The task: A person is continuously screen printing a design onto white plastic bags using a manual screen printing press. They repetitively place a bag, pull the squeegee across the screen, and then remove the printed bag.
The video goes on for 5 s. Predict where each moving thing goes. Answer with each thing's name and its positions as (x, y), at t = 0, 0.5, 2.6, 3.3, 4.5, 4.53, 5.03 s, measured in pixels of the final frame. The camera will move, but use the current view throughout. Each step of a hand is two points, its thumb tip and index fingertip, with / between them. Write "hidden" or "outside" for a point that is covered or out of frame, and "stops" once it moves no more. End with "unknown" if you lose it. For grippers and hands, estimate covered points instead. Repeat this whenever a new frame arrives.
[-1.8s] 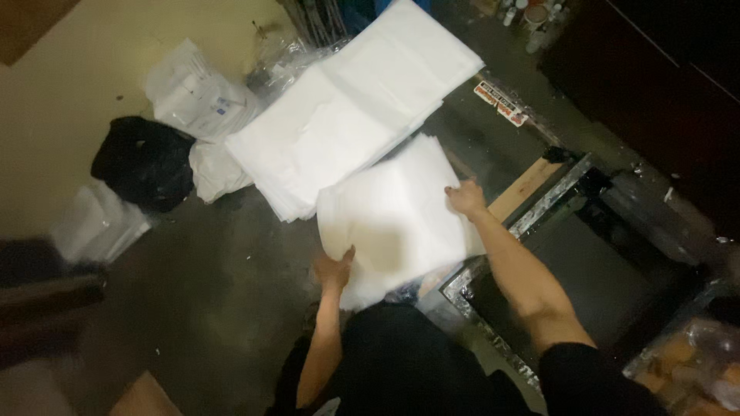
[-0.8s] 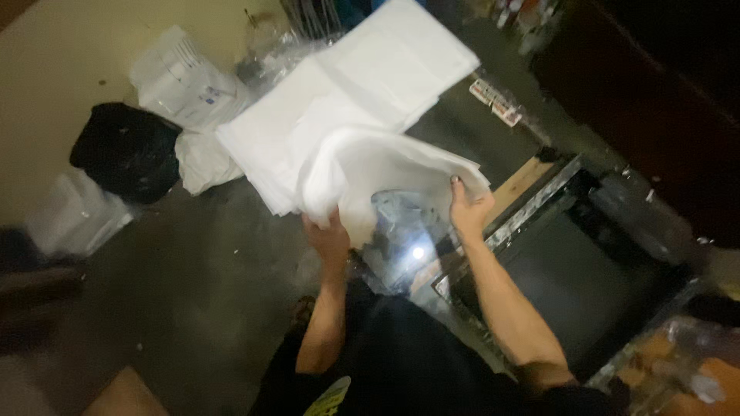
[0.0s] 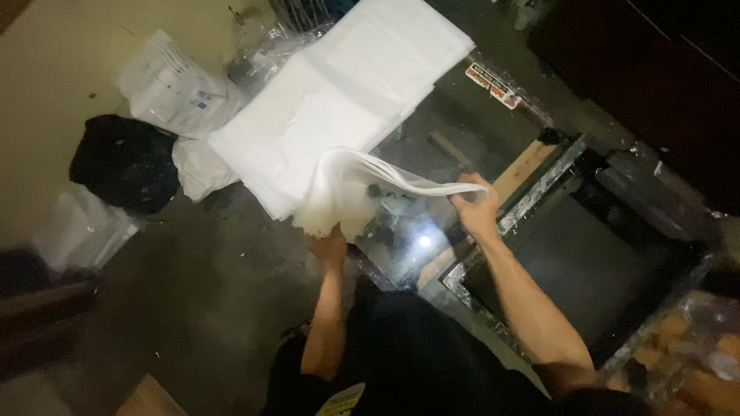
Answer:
stack of white plastic bags: (382, 185) (383, 200) (549, 371) (587, 411) (616, 332) (612, 326) (559, 304)
screen printing frame: (578, 263) (578, 263) (578, 263) (586, 270) outside outside outside
left hand: (338, 212)/(306, 220) (346, 214)/(329, 200) (509, 350)/(557, 329) (536, 391)/(572, 372) (546, 359)/(585, 353) (541, 368)/(574, 358) (509, 362)/(522, 359)
right hand: (449, 195)/(457, 188) (457, 196)/(464, 195) (505, 322)/(516, 310) (580, 367)/(560, 353) outside outside outside

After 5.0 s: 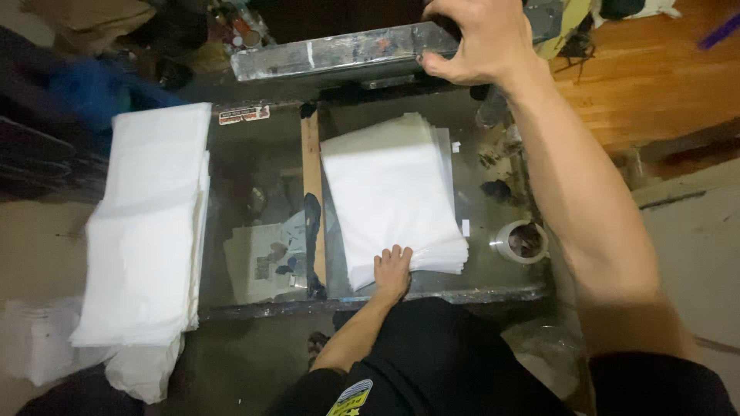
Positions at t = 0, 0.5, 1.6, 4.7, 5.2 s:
stack of white plastic bags: (391, 199) (392, 201) (408, 199) (404, 186) (405, 197)
screen printing frame: (382, 52) (383, 53) (386, 55) hidden (419, 61)
left hand: (406, 266)/(408, 255) (420, 280)/(400, 256) (370, 150)/(346, 164) (380, 281)/(353, 235) (371, 282)/(346, 236)

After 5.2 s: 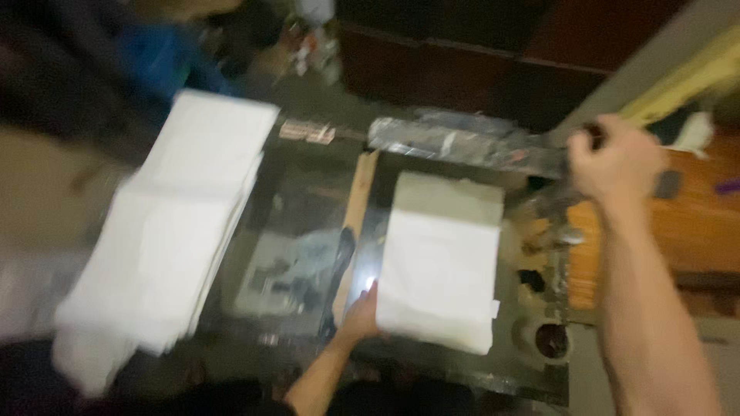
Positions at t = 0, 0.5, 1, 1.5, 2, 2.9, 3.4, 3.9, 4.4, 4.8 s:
stack of white plastic bags: (442, 261) (447, 257) (433, 329) stops
screen printing frame: (509, 150) (510, 167) (465, 218) (447, 227) (449, 228) (448, 236) (449, 234) (447, 233) (446, 215) (452, 213)
ink-stained squeegee: hidden (480, 133) (480, 133) (489, 99) (499, 113) (494, 123) (469, 180) (452, 309) (452, 159) (463, 249)
left hand: (389, 339)/(376, 284) (408, 296)/(378, 258) (370, 273)/(389, 276) (383, 308)/(370, 291) (371, 293)/(372, 287) (367, 296)/(361, 292) (378, 291)/(365, 296) (370, 299)/(363, 303) (370, 281)/(363, 289) (358, 289)/(361, 299)
right hand: (582, 138)/(594, 132) (583, 154)/(580, 154) (506, 286)/(511, 274) (461, 171)/(473, 136) (480, 154)/(480, 149) (465, 172)/(469, 146) (451, 212)/(456, 185) (454, 295)/(459, 269) (457, 194)/(453, 176) (456, 279)/(460, 256)

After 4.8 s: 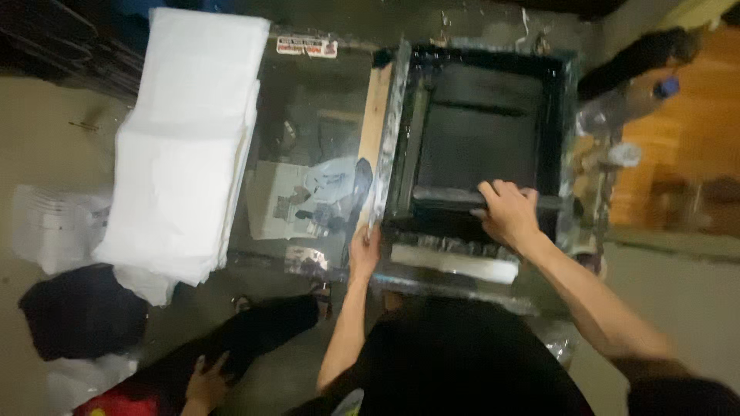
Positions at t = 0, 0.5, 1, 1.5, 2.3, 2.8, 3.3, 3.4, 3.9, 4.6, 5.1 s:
screen printing frame: (476, 144) (512, 120) (577, 74) (472, 161) (477, 140) (558, 89) (564, 69) (548, 118) (473, 145) (473, 142) (502, 105)
ink-stained squeegee: (488, 200) (486, 209) (484, 218) (482, 227) (495, 213) hidden hidden hidden (471, 215) (484, 213) hidden
printed translucent plastic bag: hidden (491, 208) (340, 193) (96, 375) (96, 375) (96, 375) (96, 375) (96, 375) hidden hidden hidden
printed translucent plastic bag: hidden hidden hidden hidden hidden (465, 190) (325, 181) (292, 178) (113, 309) hidden hidden
left hand: (374, 232)/(378, 242) (426, 230)/(418, 222) (266, 216)/(252, 188) (404, 253)/(380, 244) (396, 241)/(374, 230) (427, 226)/(417, 226) (279, 210)/(256, 198) (314, 217)/(298, 206) (396, 241)/(371, 236) (392, 233)/(371, 228) (428, 221)/(422, 220)

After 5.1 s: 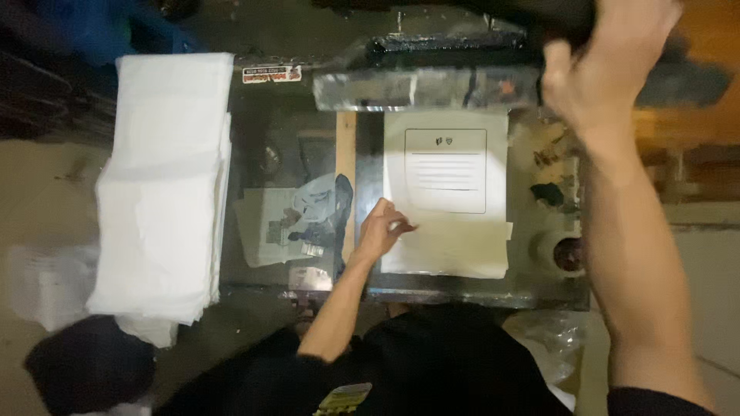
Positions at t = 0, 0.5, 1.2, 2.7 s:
screen printing frame: (463, 115) (492, 60) (442, 144) hidden
printed translucent plastic bag: (445, 191) (295, 184) (261, 165) hidden
left hand: (413, 232)/(408, 232) (236, 232)/(229, 211) (376, 258)/(357, 238) (269, 239)/(253, 224)

